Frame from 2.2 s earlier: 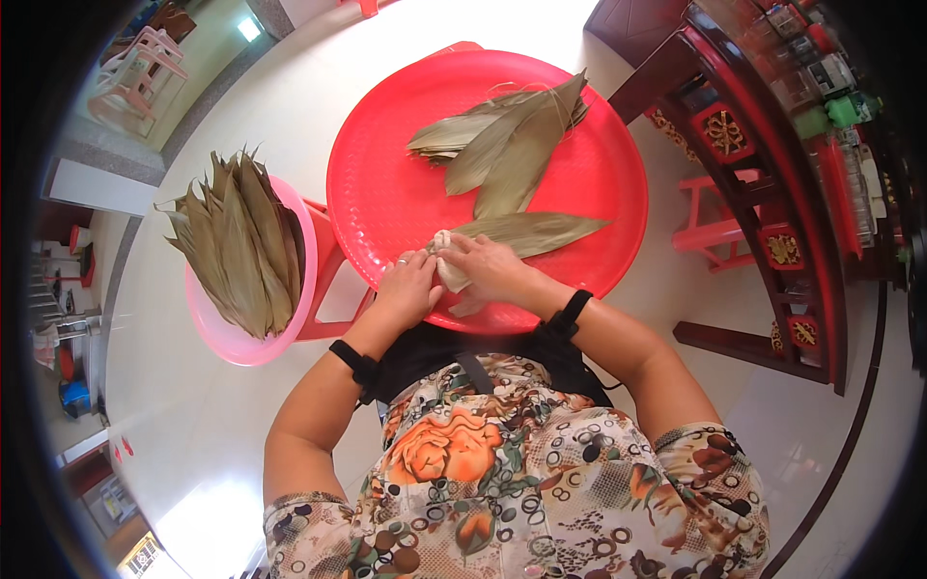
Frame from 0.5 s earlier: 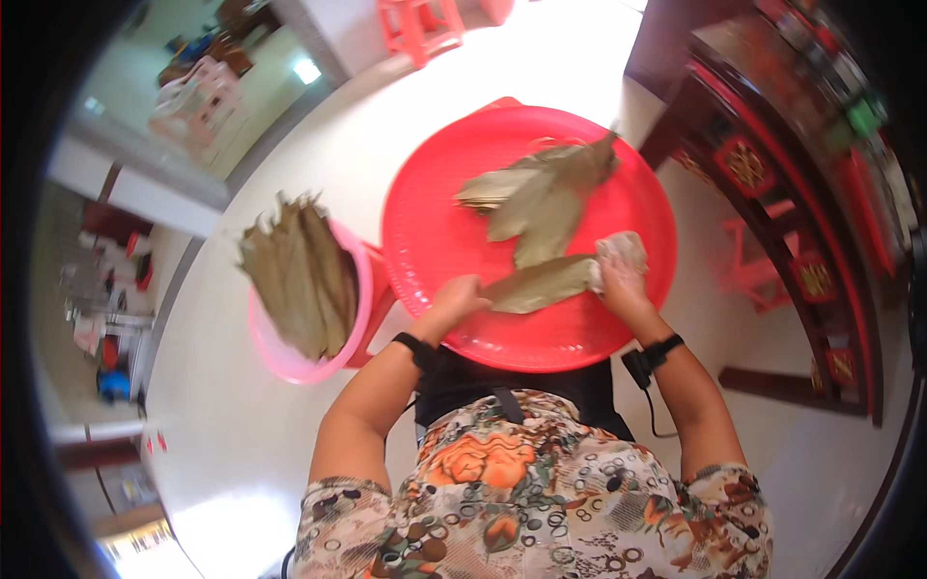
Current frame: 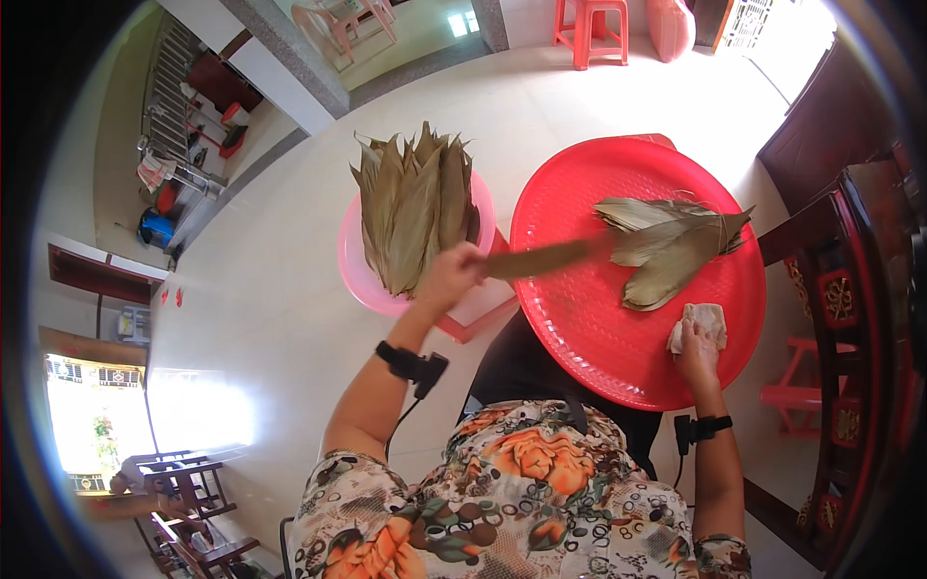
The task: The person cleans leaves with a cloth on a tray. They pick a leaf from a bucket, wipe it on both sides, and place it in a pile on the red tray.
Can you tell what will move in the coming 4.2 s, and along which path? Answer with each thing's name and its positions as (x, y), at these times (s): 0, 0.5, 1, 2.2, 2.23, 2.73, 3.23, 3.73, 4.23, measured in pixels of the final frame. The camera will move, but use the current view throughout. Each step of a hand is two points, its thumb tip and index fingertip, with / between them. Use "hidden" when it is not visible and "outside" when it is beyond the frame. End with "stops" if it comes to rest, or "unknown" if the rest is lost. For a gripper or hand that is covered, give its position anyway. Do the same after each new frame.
white wiping cloth: (701, 324) (705, 327) (699, 328) (704, 302) (708, 305) (602, 293) (694, 273) (701, 329) (723, 323)
long green bamboo leaf: (539, 259) (441, 207) (449, 218) stops
long green bamboo leaf: (678, 265) (678, 265) (678, 265) (646, 293) (646, 290) (652, 284) (645, 287) (649, 314) (643, 301)
left hand: (483, 269)/(483, 263) (407, 272)/(392, 267) (535, 264)/(533, 247) (578, 360)/(584, 335) (580, 360)/(585, 335) (575, 358)/(566, 338) (576, 348)/(559, 338) (575, 330)/(569, 319) (566, 291)/(564, 291)
right hand: (681, 349)/(689, 319) (685, 351)/(690, 321) (680, 345)/(686, 322) (680, 323)/(698, 284) (687, 326)/(705, 287) (591, 330)/(580, 295) (668, 304)/(683, 269) (675, 354)/(693, 325) (716, 330)/(734, 313)

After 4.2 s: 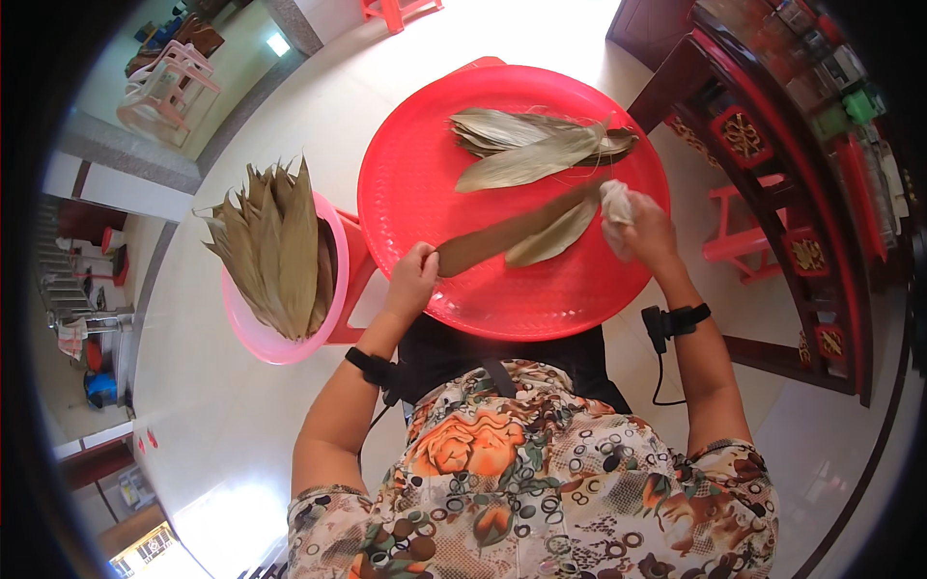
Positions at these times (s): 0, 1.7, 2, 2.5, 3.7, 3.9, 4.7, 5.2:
white wiping cloth: (617, 210) (591, 180) (459, 239) (529, 214) (513, 230) stops
long green bamboo leaf: (514, 232) (518, 233) (531, 222) (593, 210) (406, 266) (230, 215) (285, 258) (305, 241)
left hand: (437, 258)/(437, 259) (453, 258)/(452, 262) (451, 257)/(456, 259) (456, 257)/(459, 263) (335, 282)/(332, 264) (235, 323)/(225, 313) (290, 332)/(268, 331) (323, 298)/(309, 286)
right hand: (613, 220)/(625, 194) (591, 188)/(593, 172) (480, 264)/(466, 241) (520, 250)/(515, 224) (520, 262)/(514, 237) stops

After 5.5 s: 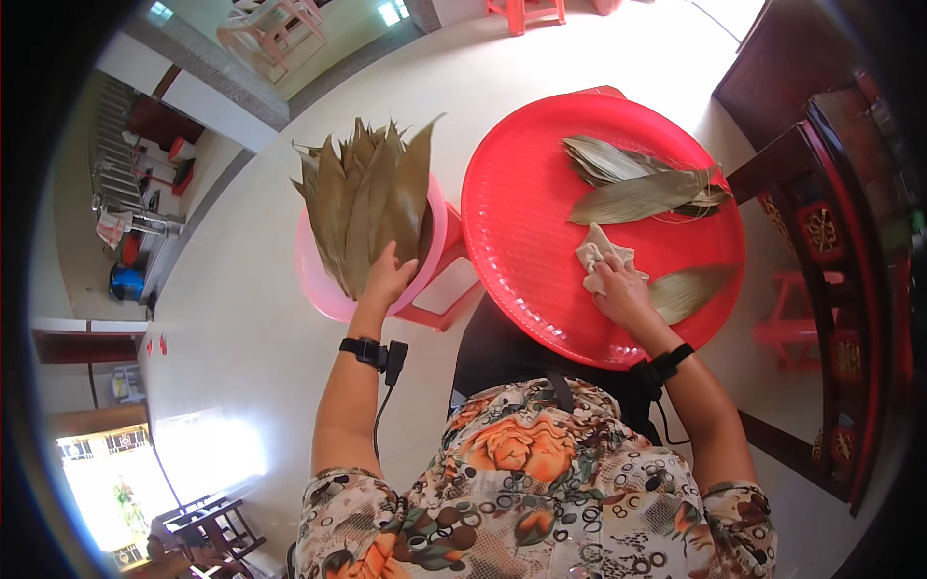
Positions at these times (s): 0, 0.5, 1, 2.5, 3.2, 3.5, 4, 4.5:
white wiping cloth: (601, 258) (602, 258) (666, 242) (580, 271) (700, 286) (727, 272) (568, 276) (690, 275)
long green bamboo leaf: (408, 193) (386, 181) (391, 193) stops
long green bamboo leaf: (687, 292) (687, 292) (687, 292) (643, 285) (638, 285) (609, 296) (620, 286) (607, 291)
left hand: (416, 264)/(397, 246) (427, 223)/(411, 205) (575, 316)/(587, 285) (552, 324)/(554, 296) (564, 288)/(564, 283) (551, 283)/(552, 288) (541, 290)/(550, 290) (547, 292)/(547, 290)
right hand: (599, 296)/(599, 268) (598, 294)/(599, 266) (672, 260)/(675, 233) (573, 312)/(573, 283) (703, 287)/(706, 267) (744, 280)/(738, 245) (564, 308)/(560, 272) (691, 283)/(694, 260)

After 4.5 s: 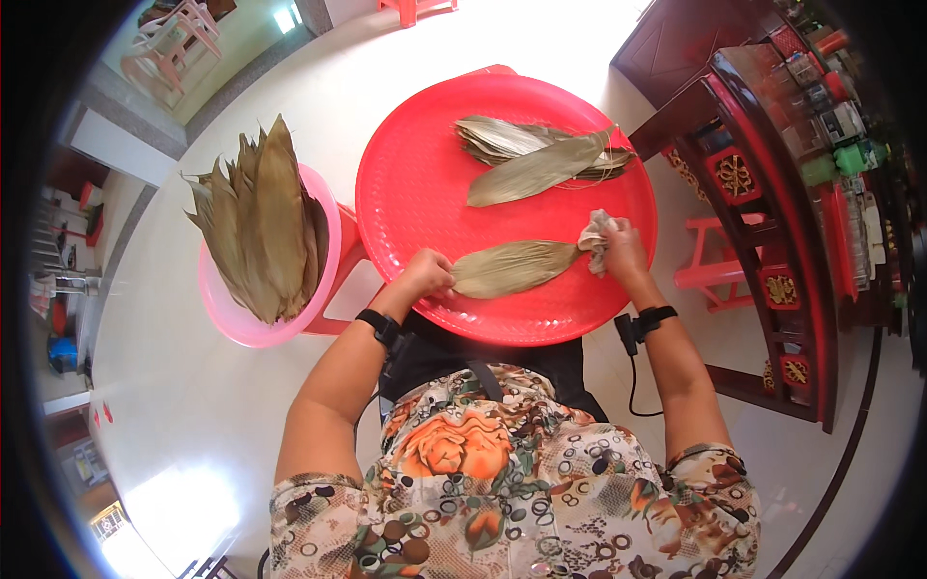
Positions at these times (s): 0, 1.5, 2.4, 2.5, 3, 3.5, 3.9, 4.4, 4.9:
white wiping cloth: (598, 236) (497, 243) (489, 255) (490, 255) (488, 254) (522, 286) (461, 258) (575, 233) (482, 253)
long green bamboo leaf: (513, 268) (490, 260) (269, 231) (272, 228) (282, 211) stops
long green bamboo leaf: (537, 169) (537, 169) (537, 169) (537, 169) (537, 169) (537, 199) (533, 225) (523, 240) (559, 262)
left hand: (453, 279)/(453, 277) (443, 278)/(448, 275) (267, 301)/(260, 296) (271, 303)/(261, 296) (338, 246)/(324, 232) (482, 284)/(480, 244) (473, 328)/(477, 295) (474, 310)/(468, 282) (473, 312)/(470, 284)
right hand: (601, 244)/(600, 221) (510, 276)/(497, 240) (507, 280)/(488, 245) (506, 280)/(488, 245) (498, 277)/(486, 245) (530, 301)/(517, 277) (485, 286)/(469, 258) (585, 244)/(582, 224) (507, 280)/(495, 250)

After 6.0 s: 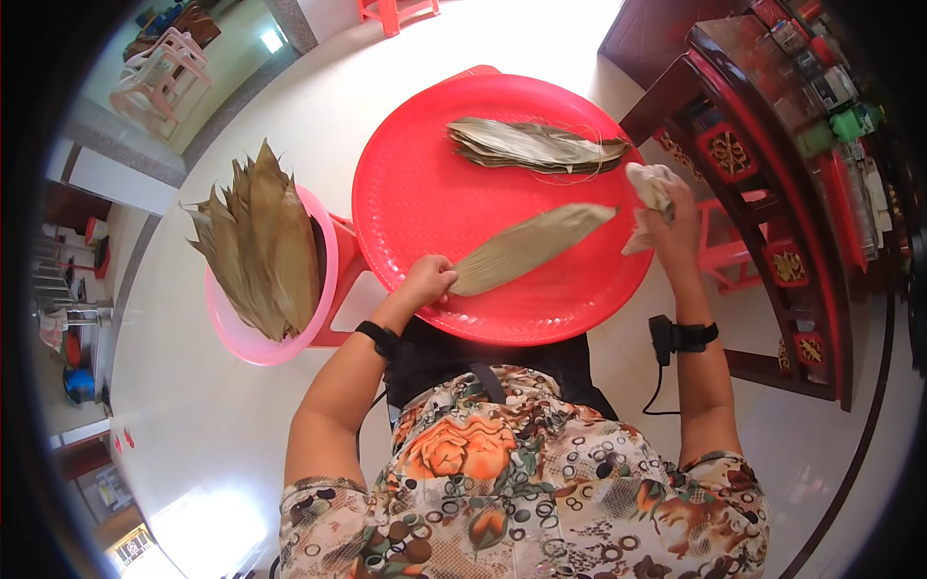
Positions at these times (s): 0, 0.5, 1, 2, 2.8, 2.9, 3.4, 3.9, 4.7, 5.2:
white wiping cloth: (649, 200) (465, 261) (583, 219) (577, 232) (556, 245) (556, 249) (518, 210) (515, 228) (481, 243) (558, 215)
long green bamboo leaf: (527, 248) (533, 245) (524, 257) (499, 248) (264, 244) stops
long green bamboo leaf: hidden hidden hidden hidden hidden hidden (527, 148) (499, 171) (536, 212) (506, 237)
left hand: (455, 274)/(453, 278) (446, 279)/(452, 275) (451, 279)/(456, 275) (422, 265)/(430, 260) (269, 317)/(261, 318) (272, 320)/(261, 323) (350, 282)/(342, 279) (410, 264)/(400, 251) (466, 304)/(452, 265) (474, 311)/(457, 277)
right hand: (639, 212)/(648, 182) (480, 292)/(460, 260) (590, 223)/(586, 203) (582, 227)/(583, 218) (567, 278)/(558, 231) (564, 274)/(557, 233) (521, 198)/(517, 150) (512, 223)/(514, 200) (491, 271)/(479, 230) (565, 228)/(564, 205)

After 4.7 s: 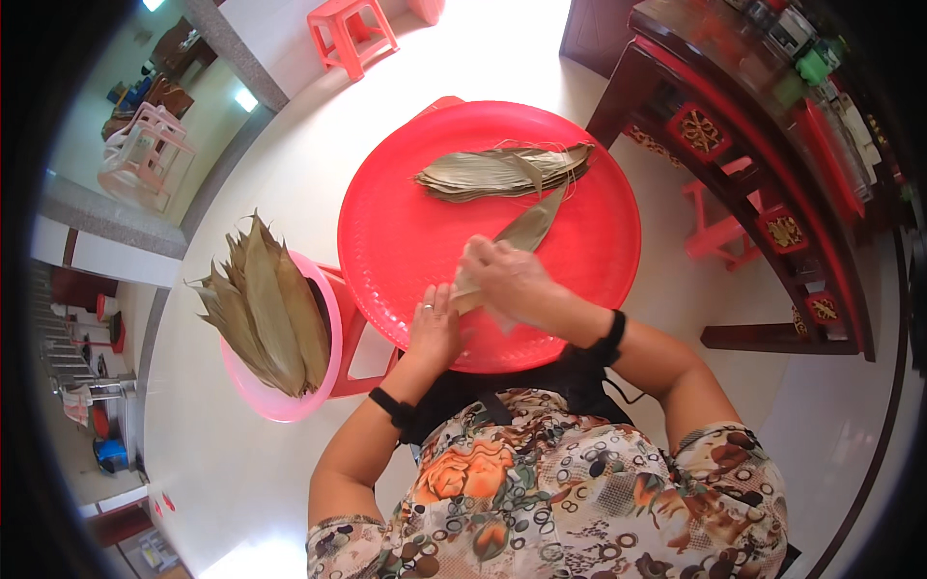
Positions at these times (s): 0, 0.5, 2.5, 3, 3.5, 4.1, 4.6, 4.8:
white wiping cloth: (475, 275) (549, 232) (469, 289) (594, 232) (470, 299) (489, 291) (550, 262) (531, 268)
long green bamboo leaf: (524, 234) (499, 264) (524, 264) (516, 275) (520, 257) (529, 260) (497, 276) (436, 306)
left hand: (472, 335)/(453, 300) (481, 341)/(460, 310) (450, 310)/(448, 300) (453, 310)/(451, 303) (453, 308)/(451, 305) (452, 310)/(454, 304) (423, 313)/(427, 308) (362, 347)/(367, 337)
right hand: (489, 301)/(471, 263) (557, 244)/(552, 221) (493, 320)/(469, 293) (588, 230)/(586, 219) (486, 324)/(457, 293) (500, 313)/(480, 292) (555, 273)/(540, 249) (541, 278)/(523, 254)

